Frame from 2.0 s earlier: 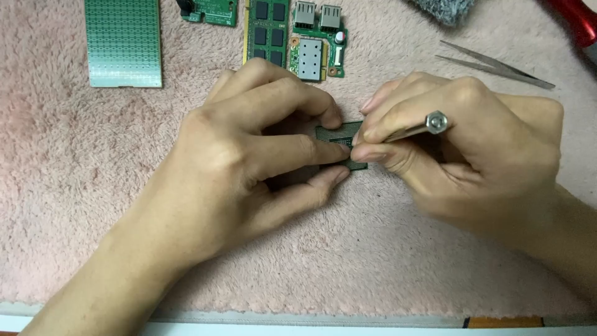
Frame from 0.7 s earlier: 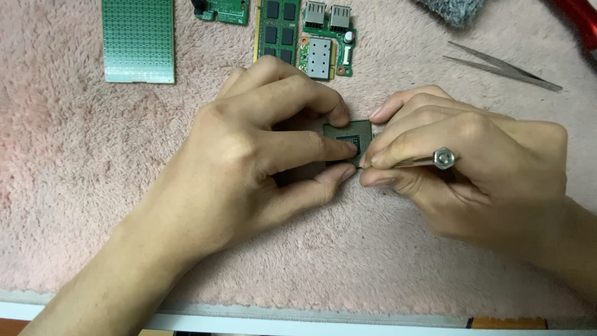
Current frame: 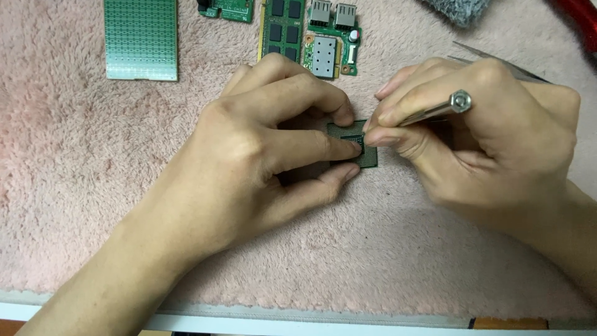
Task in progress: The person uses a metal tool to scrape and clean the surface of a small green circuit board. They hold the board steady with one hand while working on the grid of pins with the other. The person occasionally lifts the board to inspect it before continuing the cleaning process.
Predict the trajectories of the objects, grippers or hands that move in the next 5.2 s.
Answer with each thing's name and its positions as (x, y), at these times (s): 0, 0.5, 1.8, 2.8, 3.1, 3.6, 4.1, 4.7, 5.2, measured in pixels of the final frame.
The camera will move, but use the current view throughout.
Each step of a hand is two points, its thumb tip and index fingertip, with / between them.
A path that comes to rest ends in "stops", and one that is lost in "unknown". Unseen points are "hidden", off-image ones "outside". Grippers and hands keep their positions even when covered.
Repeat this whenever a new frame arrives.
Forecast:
small square green processor chip: (354, 145) (351, 144) (363, 135) (342, 119) (271, 146) (274, 155) (250, 153) (246, 146) (245, 143)
silver precision screwdriver: (422, 115) (425, 110) (496, 42) (500, 51) (484, 60) (411, 71) (457, 80) (347, 157) (352, 157)
brass-colored tweezers: hidden hidden (432, 122) (432, 122) (404, 130) hidden hidden (464, 96) (464, 96)
left hand: (362, 171)/(352, 158) (362, 171)/(352, 161) (361, 176)/(349, 141) (336, 187)/(236, 116) (296, 171)/(248, 181) (258, 178)/(280, 156) (259, 187)/(233, 74) (257, 185)/(255, 155) (249, 176)/(250, 154)
right hand: (358, 123)/(391, 112) (365, 127)/(392, 109) (438, 65)/(456, 45) (462, 72)/(476, 57) (452, 78)/(468, 66) (381, 111)/(398, 72) (421, 112)/(442, 82) (321, 177)/(319, 140) (326, 177)/(326, 129)

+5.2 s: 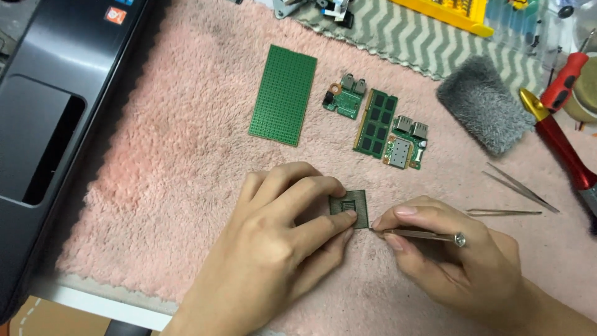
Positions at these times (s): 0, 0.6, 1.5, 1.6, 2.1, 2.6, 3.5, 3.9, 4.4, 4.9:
silver precision screwdriver: (418, 234) (420, 201) (416, 225) (417, 234) (419, 238) (420, 241) (421, 241) (419, 213) (411, 191) (410, 188)
right hand: (390, 243)/(405, 211) (392, 215)/(422, 194) (390, 234)/(417, 214) (389, 244)/(415, 224) (392, 248)/(416, 230) (393, 249)/(415, 234) (394, 250)/(414, 235) (394, 223)/(421, 206) (384, 206)/(415, 187) (384, 201)/(411, 182)

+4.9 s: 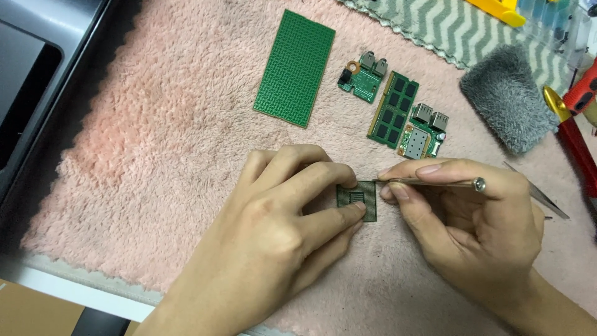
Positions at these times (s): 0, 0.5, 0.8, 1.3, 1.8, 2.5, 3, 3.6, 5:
silver precision screwdriver: (430, 183) (427, 177) (424, 177) (426, 210) (426, 229) (427, 228) (424, 189) (424, 174) (424, 227)
right hand: (398, 195)/(433, 176) (397, 193)/(422, 163) (396, 192)/(421, 161) (392, 219)/(419, 199) (396, 239)/(413, 219) (396, 235)/(423, 220) (395, 205)/(422, 186) (396, 189)/(424, 169) (394, 234)/(420, 218)

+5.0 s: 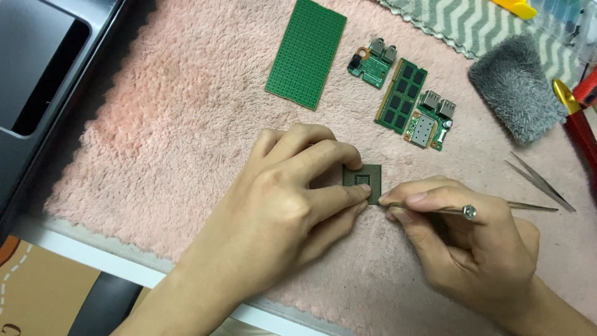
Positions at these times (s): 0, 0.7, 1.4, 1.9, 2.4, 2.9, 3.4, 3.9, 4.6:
silver precision screwdriver: (427, 208) (428, 209) (429, 168) (428, 158) (427, 157) (424, 155) (424, 182) (427, 208) (427, 212)
right hand: (398, 216)/(423, 199) (397, 217)/(422, 201) (402, 184)/(425, 163) (399, 172)/(425, 153) (399, 170)/(424, 152) (391, 167)/(420, 145) (397, 195)/(418, 174) (391, 212)/(422, 198) (396, 216)/(424, 203)

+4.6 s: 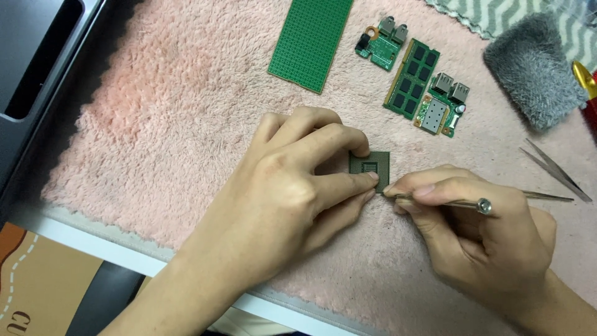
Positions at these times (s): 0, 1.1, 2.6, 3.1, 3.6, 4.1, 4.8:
silver precision screwdriver: (438, 201) (439, 167) (437, 140) (432, 141) (429, 187) (428, 197) (433, 202)
right hand: (405, 204)/(435, 191) (401, 176)/(434, 159) (404, 150)/(433, 132) (401, 154)/(426, 132) (398, 194)/(425, 172) (398, 205)/(405, 197) (398, 206)/(411, 199)

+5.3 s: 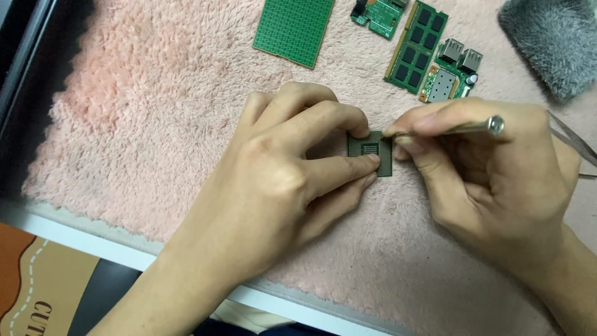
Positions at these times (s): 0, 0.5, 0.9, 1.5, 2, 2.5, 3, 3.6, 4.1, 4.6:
small square green processor chip: (370, 152) (370, 152) (370, 152) (370, 152) (371, 151) (379, 168) (391, 184) (447, 250) (446, 253) (367, 184)
silver precision screwdriver: (445, 131) (445, 117) (445, 117) (439, 143) (435, 165) (515, 152) (496, 140) (486, 142) stops
left hand: (376, 178)/(376, 167) (375, 176)/(379, 166) (376, 178)/(377, 167) (378, 177)/(375, 163) (376, 178)/(379, 164) (371, 191)/(399, 140) (367, 189)/(349, 78) (422, 257)/(382, 98) (421, 261)/(382, 96) (386, 163)/(434, 63)
right hand: (406, 138)/(439, 121) (410, 127)/(439, 108) (405, 129)/(440, 108) (398, 154)/(434, 134) (401, 171)/(425, 153) (464, 168)/(513, 150) (464, 166)/(494, 134) (453, 166)/(485, 134) stops

